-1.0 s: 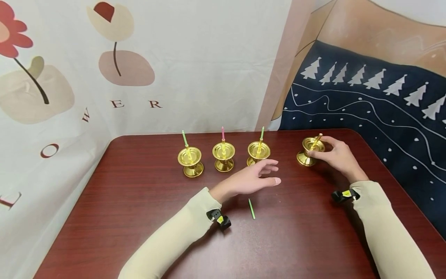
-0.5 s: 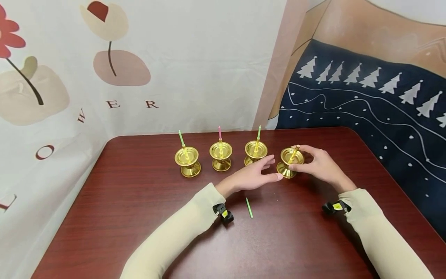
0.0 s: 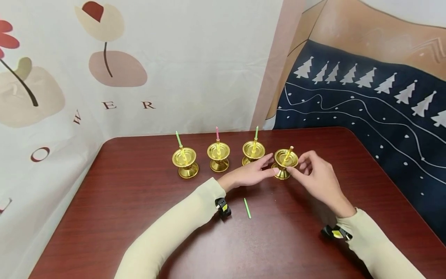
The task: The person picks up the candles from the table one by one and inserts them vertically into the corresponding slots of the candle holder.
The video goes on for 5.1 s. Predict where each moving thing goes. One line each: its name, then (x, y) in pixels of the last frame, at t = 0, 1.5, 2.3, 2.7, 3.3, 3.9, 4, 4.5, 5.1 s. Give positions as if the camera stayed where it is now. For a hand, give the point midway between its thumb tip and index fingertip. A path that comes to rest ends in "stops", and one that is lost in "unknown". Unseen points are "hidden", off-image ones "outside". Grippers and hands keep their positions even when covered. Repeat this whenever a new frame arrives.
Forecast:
thin green candle: (247, 208) (253, 211) (284, 194) (298, 156) (297, 139) (296, 139) stops
left hand: (270, 161) (277, 159) stops
right hand: (286, 167) (256, 213) (285, 198) (293, 163) (289, 143) (287, 145) stops

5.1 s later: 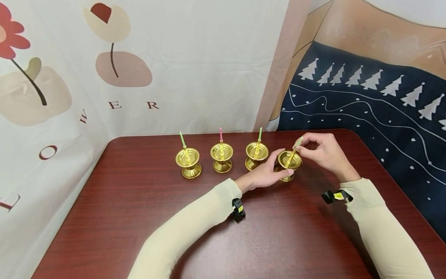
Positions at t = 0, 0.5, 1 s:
left hand: (283, 160) (281, 165) (265, 176)
right hand: (289, 148) (287, 155) (282, 158)

